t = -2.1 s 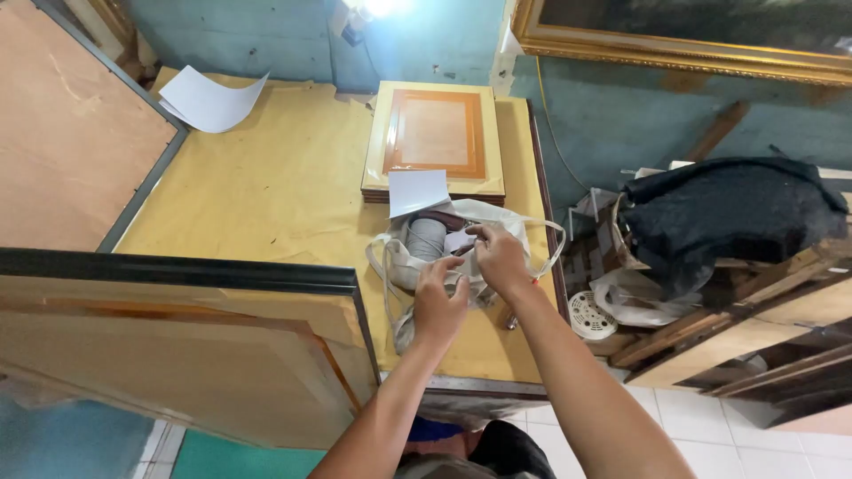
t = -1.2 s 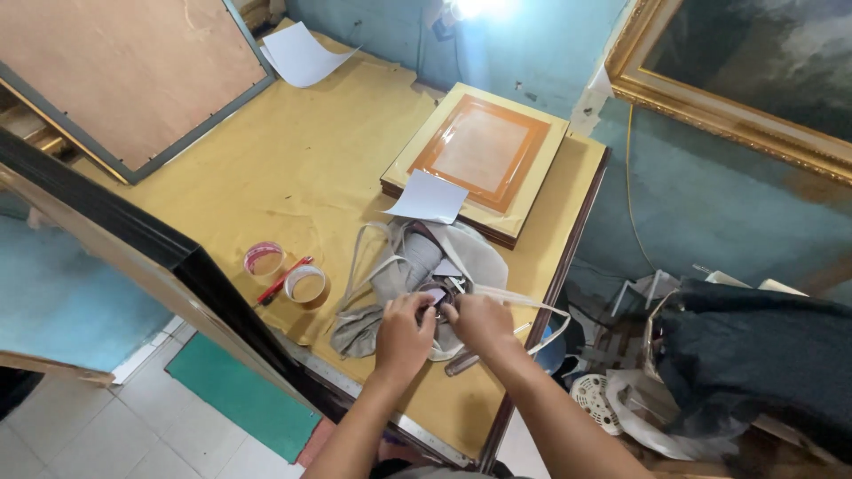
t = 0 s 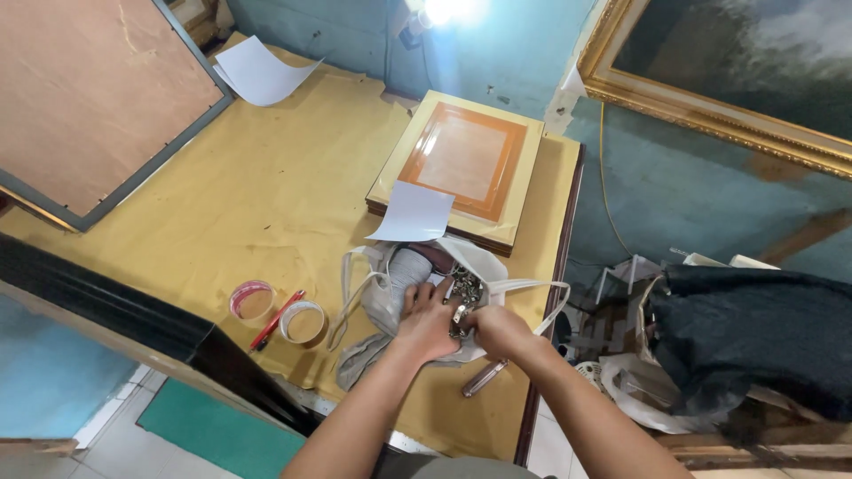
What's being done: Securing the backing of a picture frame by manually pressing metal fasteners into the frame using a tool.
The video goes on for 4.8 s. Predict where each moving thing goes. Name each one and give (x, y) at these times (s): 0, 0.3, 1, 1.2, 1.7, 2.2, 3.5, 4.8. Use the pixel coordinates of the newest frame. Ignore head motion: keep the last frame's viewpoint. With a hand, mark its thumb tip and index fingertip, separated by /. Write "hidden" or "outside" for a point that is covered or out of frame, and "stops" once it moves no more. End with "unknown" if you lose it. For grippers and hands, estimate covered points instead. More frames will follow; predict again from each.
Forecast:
left hand: (458, 342)/(457, 303) (461, 342)/(450, 305) (458, 335)/(445, 304) (459, 332)/(447, 300) (461, 332)/(447, 308) (459, 331)/(447, 310) (452, 299)/(452, 290) (453, 306)/(453, 303)
right hand: (476, 331)/(464, 335) (473, 280)/(462, 275) (459, 287)/(456, 280) (467, 289)/(466, 282) (466, 296)/(463, 285) (458, 296)/(460, 288) (458, 306)/(455, 294) (481, 309)/(480, 292)

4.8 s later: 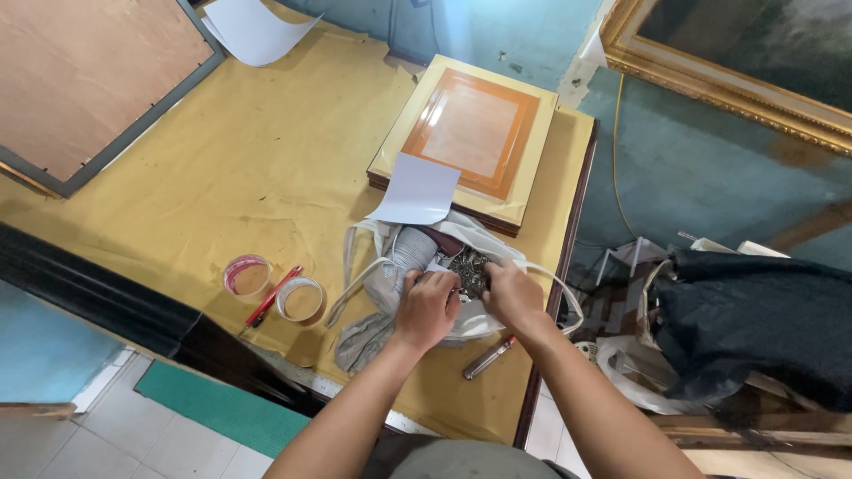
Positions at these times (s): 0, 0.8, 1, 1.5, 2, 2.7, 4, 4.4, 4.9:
small metal frame hangers: hidden (437, 276) hidden hidden hidden (444, 276) (454, 292) stops
left hand: (456, 292)/(456, 289) (435, 277)/(437, 274) (436, 276)/(439, 274) (444, 283)/(444, 279) (445, 285)/(445, 281) (437, 281)/(434, 263) (460, 293)/(454, 290) stops
right hand: (484, 295)/(484, 277) (493, 282)/(481, 287) (470, 280)/(460, 268) (454, 287)/(457, 279) (492, 268)/(487, 261) (459, 278)/(454, 270) (469, 282)/(462, 280) (470, 273)/(471, 267) (479, 282)/(475, 278)

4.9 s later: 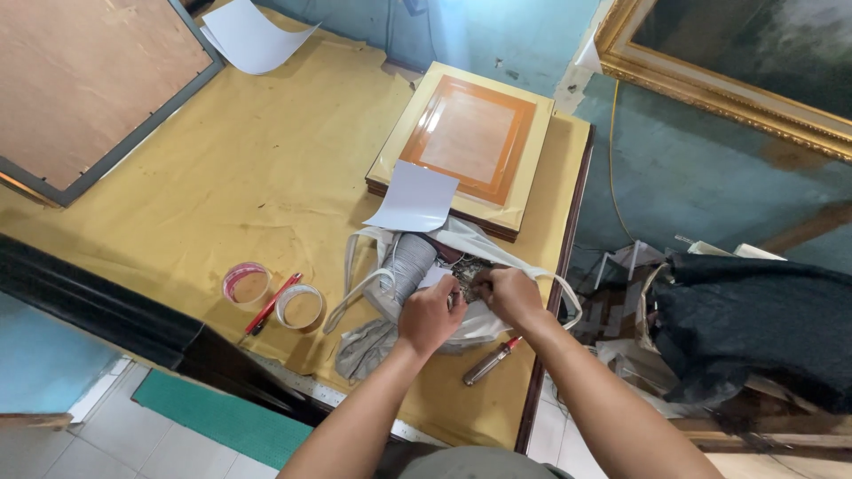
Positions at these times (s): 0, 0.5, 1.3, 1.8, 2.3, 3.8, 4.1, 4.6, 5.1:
right hand: (479, 288)/(475, 284) (480, 282)/(480, 280) (479, 280)/(490, 280) (468, 278)/(476, 278) (479, 258)/(480, 253) (487, 274)/(483, 272) (485, 269)/(488, 269) (477, 274)/(474, 271) (478, 277)/(475, 269)

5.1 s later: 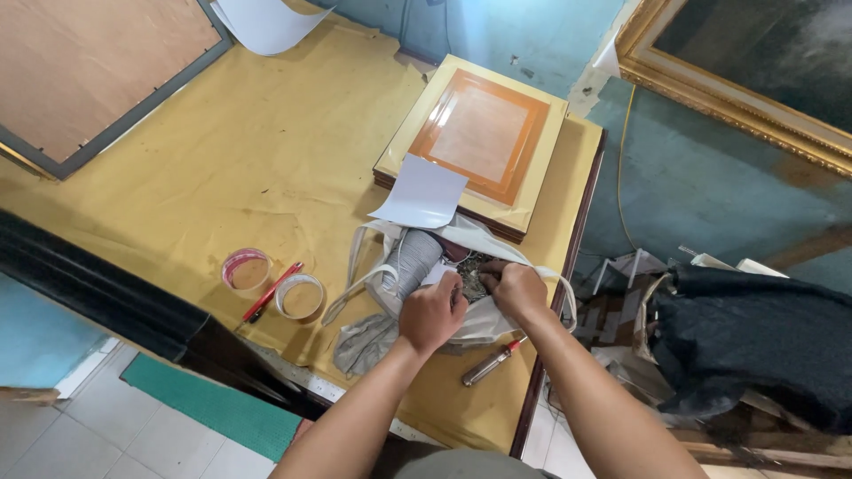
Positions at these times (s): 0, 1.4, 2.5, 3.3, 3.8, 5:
right hand: (482, 278)/(478, 270) (478, 311)/(484, 301) (482, 316)/(486, 299) (488, 297)/(482, 299) (483, 304)/(486, 304) (551, 262)/(541, 263)

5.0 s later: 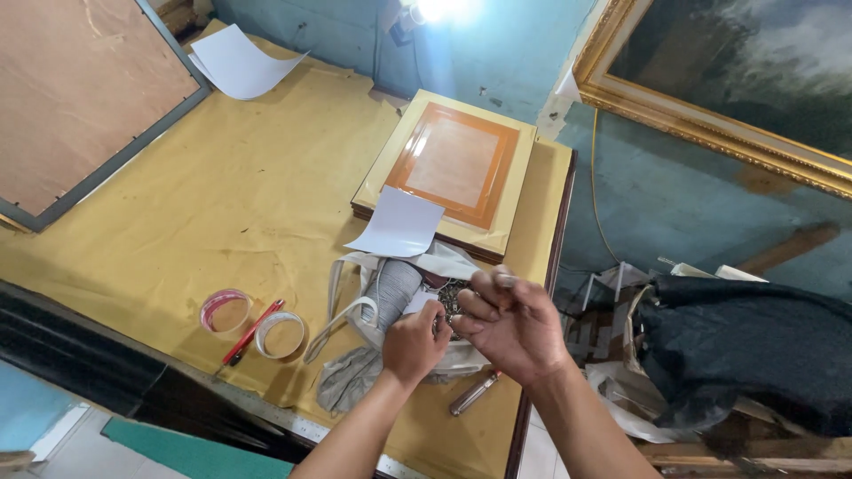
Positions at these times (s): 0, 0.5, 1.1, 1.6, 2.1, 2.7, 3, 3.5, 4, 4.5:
right hand: (516, 284)/(506, 286) (466, 326)/(469, 324) (460, 319)/(461, 322) (464, 332)/(462, 329) (463, 329)/(467, 329) (495, 274)/(488, 272) (502, 267)/(492, 262) (467, 303)/(464, 295) (474, 330)/(481, 328) (476, 327)/(488, 320)

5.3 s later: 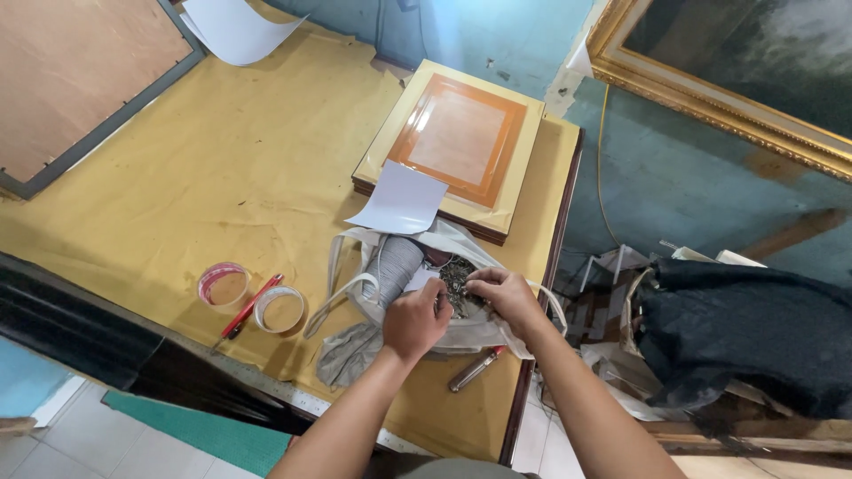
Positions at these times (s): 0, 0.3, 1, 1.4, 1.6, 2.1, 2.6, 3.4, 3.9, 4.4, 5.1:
small metal screw: (466, 283) (468, 282) (477, 275) (472, 271) (471, 264) hidden hidden hidden hidden hidden hidden
right hand: (466, 286)/(466, 277) (473, 281)/(473, 273) (486, 276)/(486, 264) (478, 276)/(483, 257) (481, 275)/(481, 252) (476, 277)/(476, 262) (464, 287)/(467, 288) (455, 289)/(457, 289) (464, 287)/(468, 285) (474, 282)/(468, 272) (478, 292)/(469, 292)

